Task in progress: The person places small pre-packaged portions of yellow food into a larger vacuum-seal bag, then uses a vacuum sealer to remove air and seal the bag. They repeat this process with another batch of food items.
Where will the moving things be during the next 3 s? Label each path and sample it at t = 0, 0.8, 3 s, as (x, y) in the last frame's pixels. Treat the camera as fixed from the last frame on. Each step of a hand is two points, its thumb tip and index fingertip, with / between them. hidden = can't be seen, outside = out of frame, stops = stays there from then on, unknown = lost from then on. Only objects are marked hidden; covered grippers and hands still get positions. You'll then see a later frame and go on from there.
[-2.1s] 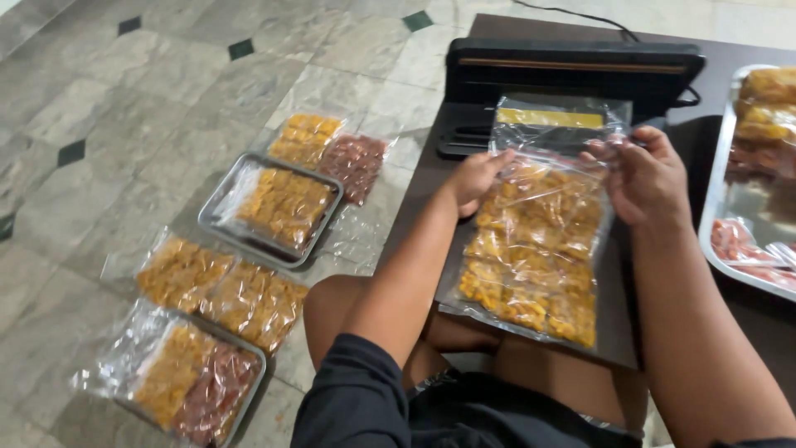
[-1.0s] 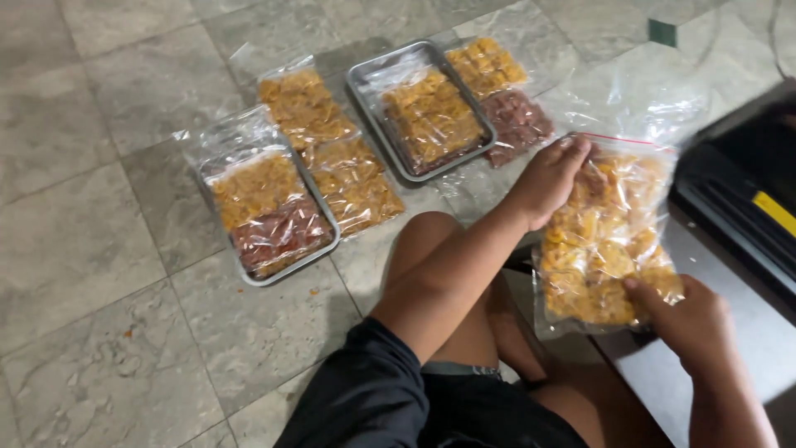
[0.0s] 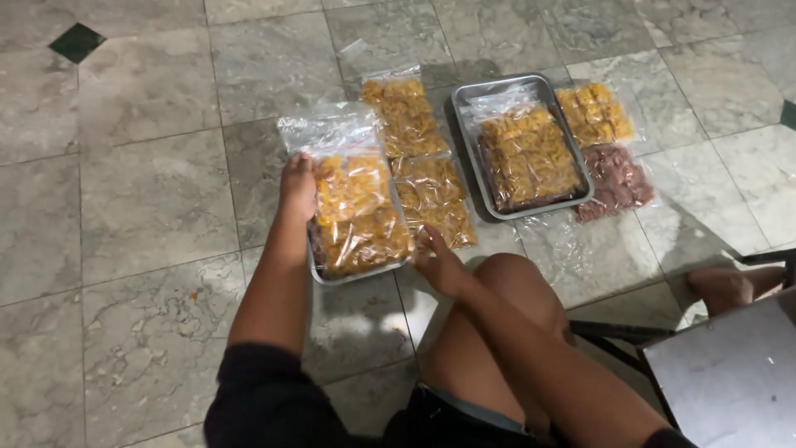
left hand: (308, 152)/(317, 155) (326, 151)/(308, 120) outside/(569, 433)
right hand: (416, 260)/(429, 224) (437, 345)/(432, 329) unknown

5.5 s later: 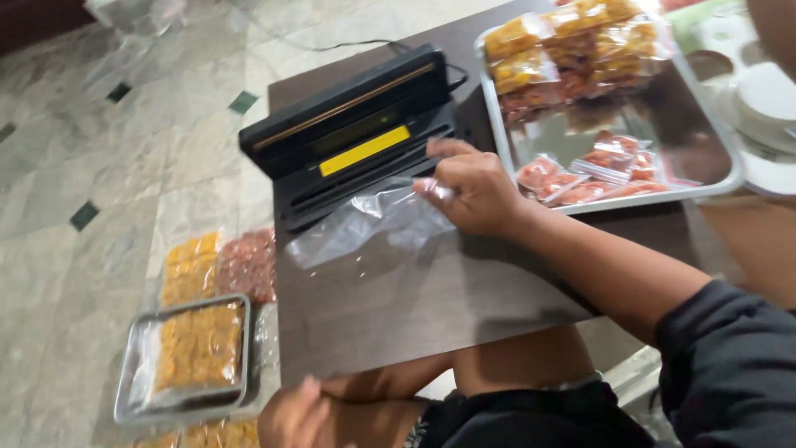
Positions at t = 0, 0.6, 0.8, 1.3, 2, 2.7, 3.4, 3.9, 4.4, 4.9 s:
clear vacuum-seal bag: (371, 221) (446, 236) (436, 231) (398, 241) (402, 273) (408, 270) (414, 264) (411, 226) (415, 228) (419, 193)
right hand: (418, 184)/(446, 195) (477, 167)/(470, 164) (483, 167)/(480, 159) (456, 181)/(452, 170) (444, 271)/(429, 238) (428, 247)/(421, 218) (441, 244)/(434, 245) (435, 219)/(418, 174) (470, 157)/(456, 158) (515, 81)/(524, 70)

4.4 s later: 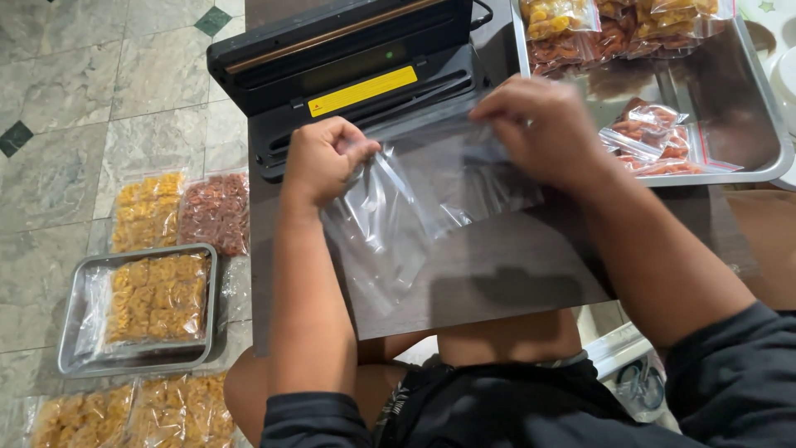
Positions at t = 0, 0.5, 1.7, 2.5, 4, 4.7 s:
clear vacuum-seal bag: (417, 193) (427, 153) (392, 137) (396, 140) (378, 252) (221, 172)
left hand: (380, 146)/(366, 150) (318, 122)/(313, 125) (226, 108)/(248, 120) (252, 114)/(265, 122) (314, 151)/(313, 177) (18, 81)/(48, 100)
right hand: (493, 116)/(477, 115) (564, 27)/(578, 14) (534, 51)/(525, 48) (531, 42)/(522, 45) (735, 212)/(739, 223) (400, 120)/(379, 61)

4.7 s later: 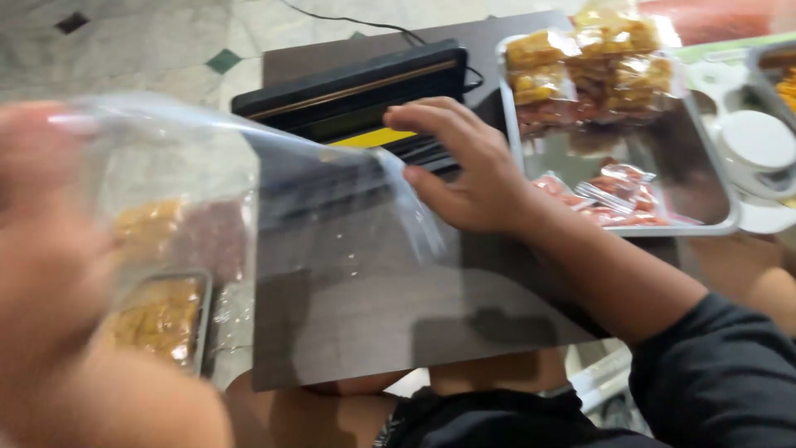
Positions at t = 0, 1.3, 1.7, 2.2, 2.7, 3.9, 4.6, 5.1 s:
clear vacuum-seal bag: (249, 205) (389, 260) (360, 276) (353, 283) (349, 278) (345, 265) (338, 262) (344, 255)
left hand: (95, 127)/(113, 142) (410, 325)/(392, 289) (411, 310)/(380, 276) (440, 302)/(438, 268) (431, 307)/(435, 277) (411, 305)/(411, 305) (408, 308)/(400, 316) (383, 296)/(395, 311)
right hand: (408, 168)/(394, 121) (489, 287)/(480, 240) (548, 252)/(541, 221) (556, 185)/(549, 147) (508, 127)/(505, 76) (422, 286)/(449, 300) (424, 267)/(441, 271) (422, 262)/(433, 270)

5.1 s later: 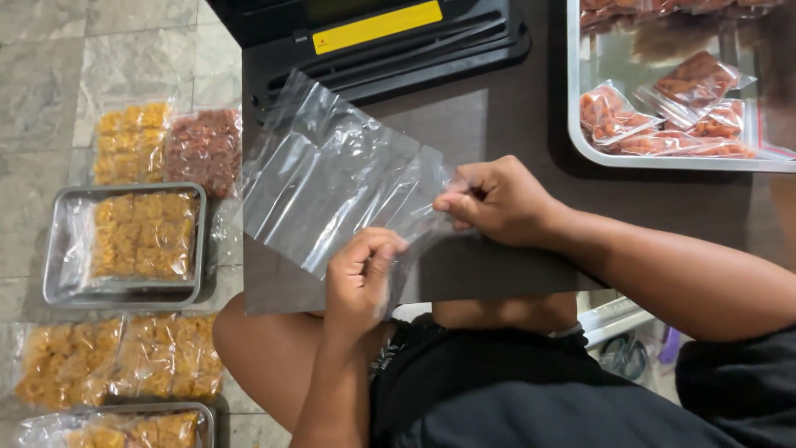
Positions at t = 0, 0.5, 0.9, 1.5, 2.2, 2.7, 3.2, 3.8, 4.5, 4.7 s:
clear vacuum-seal bag: (345, 187) (327, 209) (338, 208) (350, 216) (355, 253) (353, 230) (347, 212) (340, 217) stops
left hand: (389, 239)/(402, 256) (405, 238)/(401, 247) (347, 239)/(363, 248) (368, 245)/(380, 258) (378, 265)/(334, 218) (288, 234)/(230, 197) (458, 241)/(411, 198) (416, 233)/(409, 231) (405, 234)/(404, 239) (407, 234)/(405, 236)
right hand: (438, 200)/(450, 210) (441, 215)/(433, 164) (442, 203)/(440, 148) (432, 257)/(424, 252) (438, 309)/(395, 216) (426, 289)/(409, 200) (429, 250)/(414, 192) (423, 247)/(399, 193) outside (607, 0)/outside

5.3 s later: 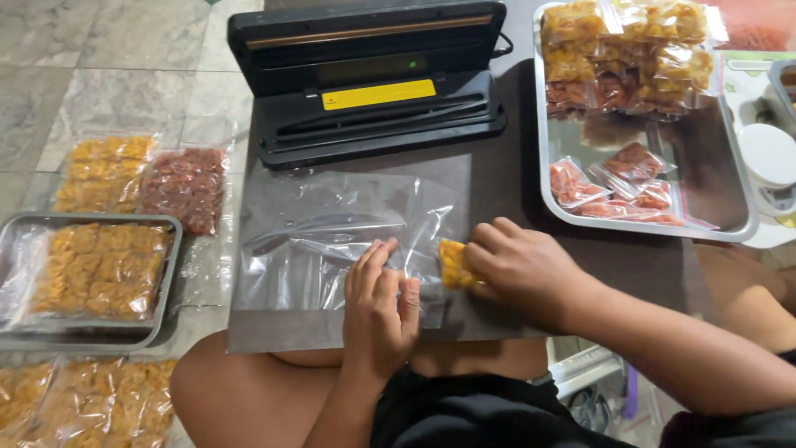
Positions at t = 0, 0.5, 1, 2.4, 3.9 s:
clear vacuum-seal bag: (338, 255) (328, 258) (324, 260) (313, 259) (313, 267)
small packet of yellow food: (460, 264) (379, 260) (379, 262) (376, 268) hidden
small packet of yellow food: hidden hidden hidden (439, 265) (394, 237)
left hand: (408, 282)/(404, 286) (412, 287)/(408, 287) (412, 285)/(405, 276) (392, 285)/(397, 288) (422, 283)/(389, 247)
right hand: (469, 285)/(477, 265) (458, 289)/(418, 285) (585, 50)/outside (467, 276)/(477, 276) (432, 267)/(422, 273)

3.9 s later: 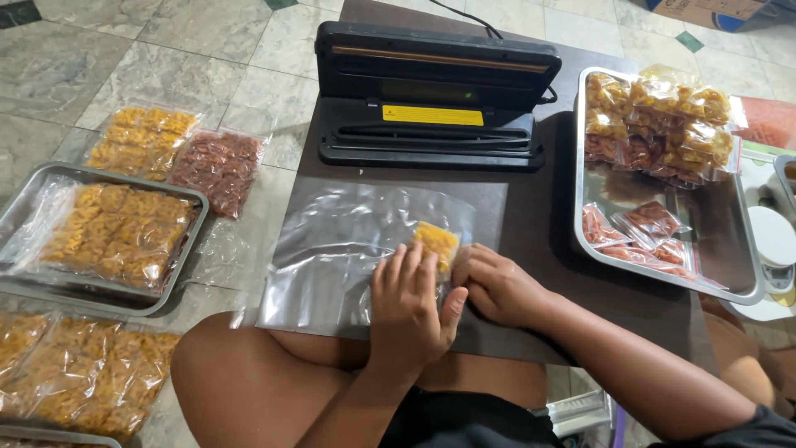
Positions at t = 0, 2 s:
clear vacuum-seal bag: (354, 259) (387, 244)
small packet of yellow food: (435, 244) (403, 261)
left hand: (460, 290)/(430, 252) (527, 329)/(522, 313)
right hand: (466, 278)/(454, 283) (430, 311)/(405, 266)

